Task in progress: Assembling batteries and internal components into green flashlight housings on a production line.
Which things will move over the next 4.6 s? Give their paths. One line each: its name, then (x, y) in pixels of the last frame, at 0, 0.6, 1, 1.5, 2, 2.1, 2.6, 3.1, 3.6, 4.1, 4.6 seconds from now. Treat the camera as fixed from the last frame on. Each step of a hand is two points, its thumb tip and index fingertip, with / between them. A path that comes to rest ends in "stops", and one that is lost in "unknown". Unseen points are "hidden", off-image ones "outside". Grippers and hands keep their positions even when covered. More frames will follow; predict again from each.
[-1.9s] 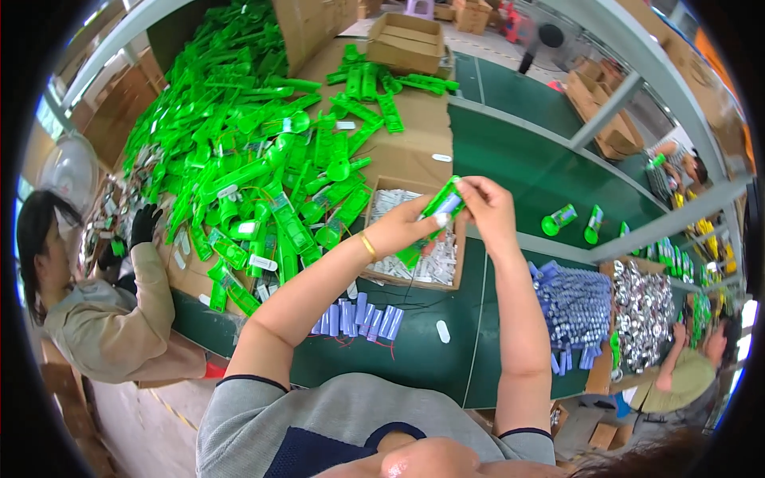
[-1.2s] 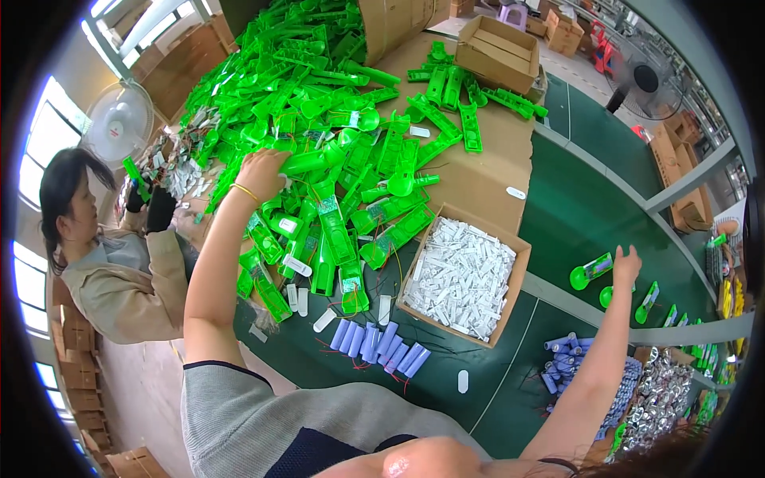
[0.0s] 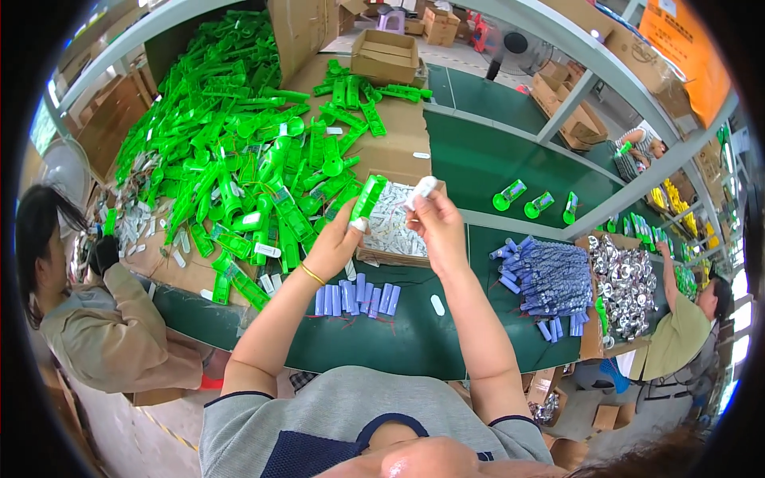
green flashlight housing: (367, 203) (400, 232) (408, 223) (401, 224) (369, 228) (369, 231) (396, 242) (358, 225) (356, 216) (357, 213) (364, 205)
purple battery with wires: (393, 300) (393, 300) (393, 300) (393, 300) (396, 295) (399, 294) (406, 249) (361, 220) (359, 211) (361, 208) (368, 199)
left hand: (362, 223)/(362, 201) (392, 237)/(396, 212) (400, 240)/(394, 207) (402, 245)/(402, 224) (372, 248)/(376, 224) (372, 252)/(377, 229) (391, 275)/(398, 237) (359, 231)/(366, 228) (358, 220)/(362, 214) (358, 218)/(364, 214) (367, 212)/(371, 203)
right hand: (415, 199)/(410, 190) (423, 208)/(415, 197) (420, 221)/(425, 198) (401, 256)/(417, 228) (395, 301)/(404, 292) (401, 300)/(408, 286) (400, 249)/(412, 230) (410, 212)/(409, 200) (402, 207)/(396, 204) (404, 208)/(402, 206) (402, 216)/(403, 207)

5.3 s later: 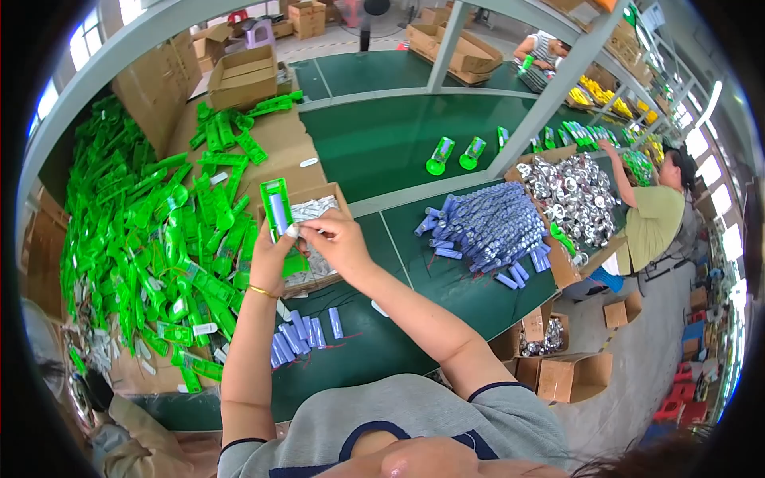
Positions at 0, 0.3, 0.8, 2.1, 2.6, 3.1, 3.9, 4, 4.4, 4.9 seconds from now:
green flashlight housing: (281, 219) (282, 217) (320, 197) (339, 183) (411, 158) (409, 160) (401, 165) stops
green flashlight housing: hidden hidden hidden hidden hidden (212, 262) (237, 230) (272, 240) (312, 244) (323, 253)
purple battery with wires: (279, 213) (280, 205) (324, 185) (337, 170) (409, 144) (408, 147) (405, 154) stops
white oval wired plate: hidden hidden hidden hidden hidden hidden (326, 229) (322, 208) hidden hidden
small white plastic piece: (299, 227) (303, 231) (356, 180) hidden hidden hidden hidden hidden hidden hidden
left hand: (295, 226)/(293, 220) (291, 222)/(294, 216) (330, 202)/(332, 195) (343, 181)/(340, 183) (212, 240)/(212, 215) (198, 273)/(193, 264) (243, 245)/(247, 227) (270, 255)/(274, 239) (311, 267)/(302, 243) (313, 266)/(306, 238)
right hand: (305, 233)/(303, 224) (306, 246)/(302, 226) (355, 185)/(357, 180) (346, 149)/(355, 141) (413, 128)/(411, 128) (343, 132)/(343, 118) (320, 237)/(318, 231) (317, 217)/(310, 207) (326, 203)/(330, 193) (328, 247)/(317, 228)

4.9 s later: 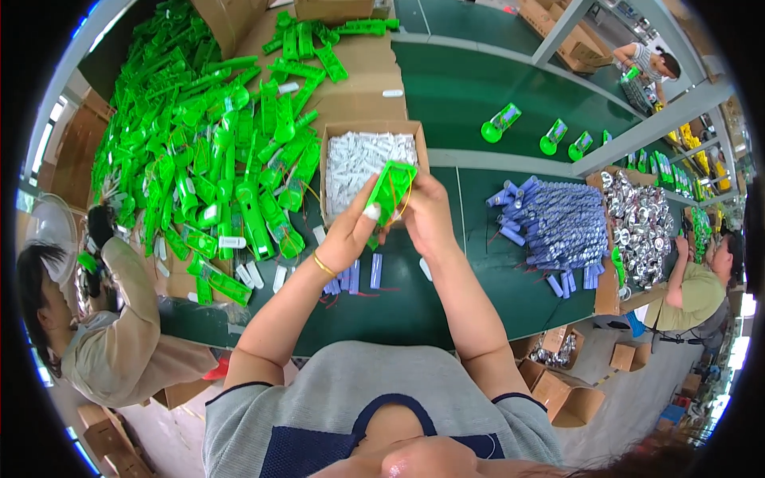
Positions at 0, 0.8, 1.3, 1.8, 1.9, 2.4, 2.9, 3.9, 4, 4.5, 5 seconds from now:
green flashlight housing: (390, 195) (363, 201) (345, 207) (327, 209) (328, 212) (371, 221) (345, 211) (340, 171) (349, 159) (379, 149) (399, 139)
purple battery with wires: (375, 271) (375, 271) (382, 266) (387, 261) (379, 264) (377, 231) (344, 197) (342, 162) (351, 152) (382, 138) (406, 136)
small white plastic piece: hidden hidden hidden hidden hidden hidden hidden hidden (389, 174) (416, 152) (419, 105)
left hand: (375, 206)/(374, 173) (361, 236)/(345, 193) (346, 231)/(355, 215) (330, 235)/(338, 217) (333, 238)/(338, 217) (369, 259)/(372, 222) (339, 204)/(359, 207) (343, 174)/(351, 175) (359, 168)/(360, 161) (390, 154)/(392, 143) (404, 149)/(404, 130)
right hand: (397, 190)/(390, 165) (375, 214)/(390, 177) (365, 254)/(368, 234) (386, 263)/(391, 247) (380, 261)/(380, 247) (371, 227)/(386, 215) (369, 242)/(371, 229) (387, 179)/(394, 158) (385, 181)/(392, 162) (410, 158)/(412, 148) (420, 109)/(427, 101)

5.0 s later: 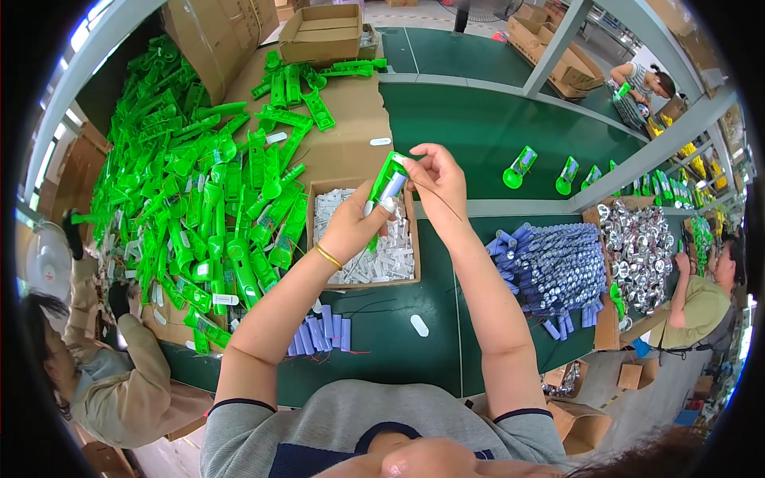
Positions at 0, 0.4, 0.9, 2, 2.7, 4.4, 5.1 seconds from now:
green flashlight housing: (385, 191) (408, 179) (492, 173) stops
green flashlight housing: hidden hidden (215, 194) (314, 265) (333, 258) (323, 267) (309, 285)
purple battery with wires: (392, 188) (420, 165) (498, 158) (498, 158) (498, 158) (498, 158) hidden
left hand: (388, 207)/(388, 185) (409, 181)/(411, 171) (217, 210)/(200, 194) (304, 271)/(325, 237) (330, 271)/(339, 249) (333, 288)/(330, 256) (319, 307)/(317, 279)
right hand: (402, 165)/(408, 154) (427, 137)/(421, 135) (506, 136)/(510, 131) (325, 251)/(318, 201) (397, 243)/(393, 236) (344, 299)/(347, 270) (324, 320)/(322, 298)

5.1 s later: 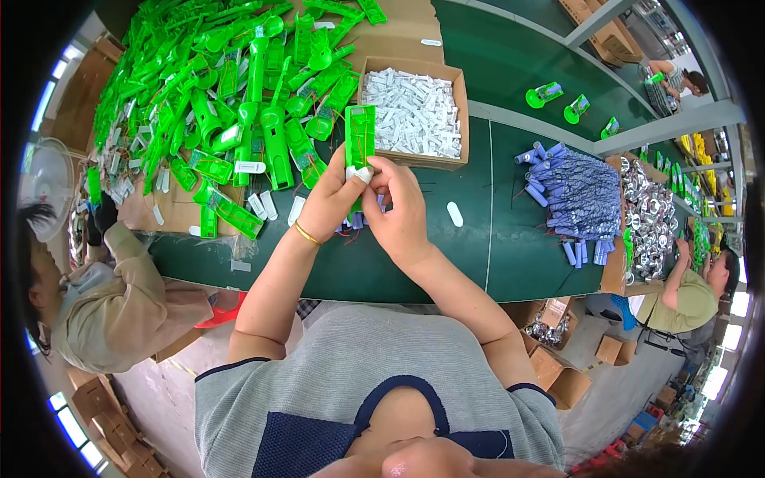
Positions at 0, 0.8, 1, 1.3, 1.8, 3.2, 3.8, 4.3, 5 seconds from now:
green flashlight housing: (360, 146) (373, 172) (387, 170) (370, 163) (361, 133) (442, 59) (510, 87) (542, 90) (542, 90)
green flashlight housing: hidden hidden hidden hidden hidden hidden hidden (362, 62) (399, 118)
purple battery with wires: (387, 199) (395, 182) (394, 173) (372, 155) (362, 130) (452, 53) (517, 84) (549, 87) (549, 87)
left hand: (366, 171)/(366, 144) (373, 201)/(378, 163) (386, 204)/(391, 162) (374, 165)/(380, 163) (363, 140)/(368, 142) (453, 67)/(448, 71) (223, 56)/(235, 37) (336, 72)/(361, 33) (403, 145)/(416, 128)
right hand: (369, 186)/(375, 157) (392, 180)/(404, 158) (389, 175)/(402, 156) (408, 144)/(406, 133) (416, 117)/(418, 113) (464, 41)/(464, 40) (533, 70)/(536, 66) (371, 74)/(381, 65) (413, 167)/(399, 158)

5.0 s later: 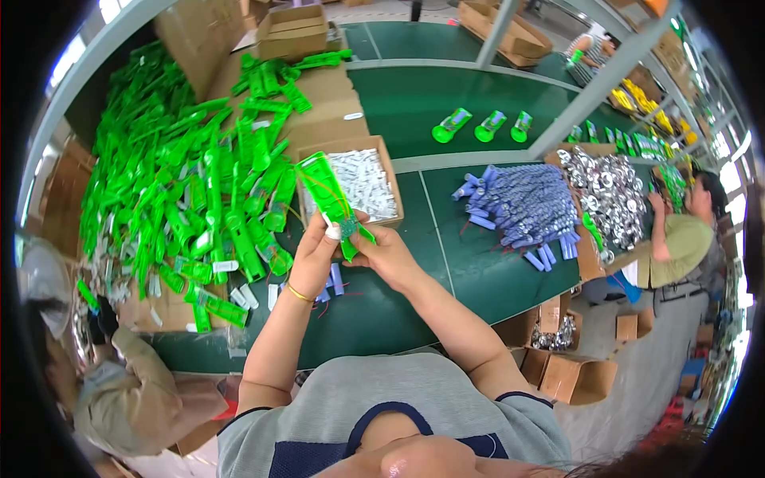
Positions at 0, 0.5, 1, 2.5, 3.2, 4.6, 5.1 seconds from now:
green flashlight housing: (329, 200) (339, 246) (341, 245) (304, 250) (301, 250) (341, 178) (351, 160)
purple battery with wires: (337, 280) hidden hidden (325, 260) (299, 243) (338, 166) (352, 153)
small white plastic piece: hidden hidden hidden hidden hidden (364, 181) (384, 145)
left hand: (334, 222)/(344, 204) (328, 260)/(318, 229) (344, 270)/(329, 231) (311, 271)/(304, 246) (303, 252)/(308, 244) (354, 185)/(348, 165) (362, 173)/(354, 150)
right hand: (353, 237)/(341, 232) (345, 237)/(332, 225) (348, 239)/(339, 211) (329, 259)/(328, 237) (349, 211)/(341, 198) (362, 188)/(362, 181) (390, 152)/(392, 149)

